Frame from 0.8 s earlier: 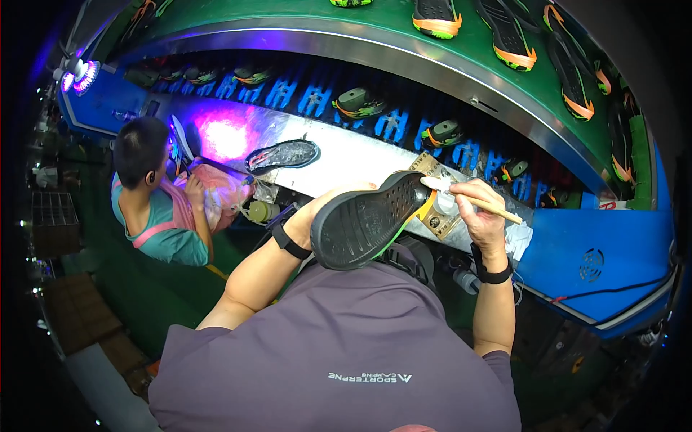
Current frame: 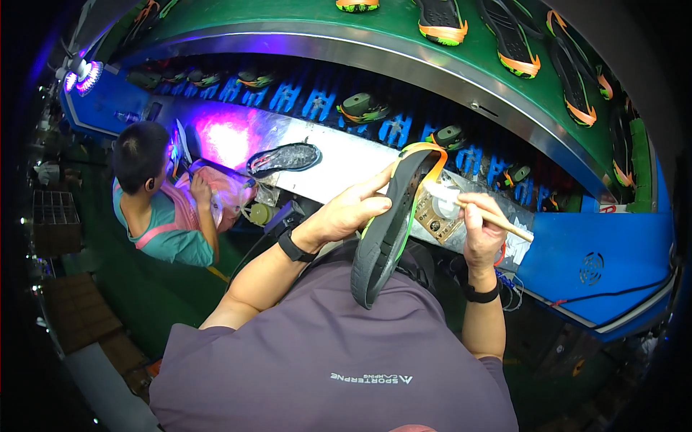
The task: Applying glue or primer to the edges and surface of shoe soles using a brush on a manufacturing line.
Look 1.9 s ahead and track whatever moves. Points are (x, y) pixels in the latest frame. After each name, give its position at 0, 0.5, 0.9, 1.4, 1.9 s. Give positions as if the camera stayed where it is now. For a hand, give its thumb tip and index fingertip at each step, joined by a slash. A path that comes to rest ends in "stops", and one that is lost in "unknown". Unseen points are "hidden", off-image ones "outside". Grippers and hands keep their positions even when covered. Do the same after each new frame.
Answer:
black shoe sole with orange and green trim: (395, 221) (384, 210) (378, 200) (337, 202) hidden
wooden-handled glue brush: (481, 213) (459, 232) (448, 244) (469, 213) (468, 217)
left hand: (392, 203)/(408, 170) (377, 193)/(388, 145) (369, 179)/(377, 136) (329, 203)/(342, 184) outside
right hand: (461, 207)/(458, 199) (442, 227)/(438, 220) (429, 243)/(425, 238) (461, 211)/(455, 206) (460, 214)/(455, 211)

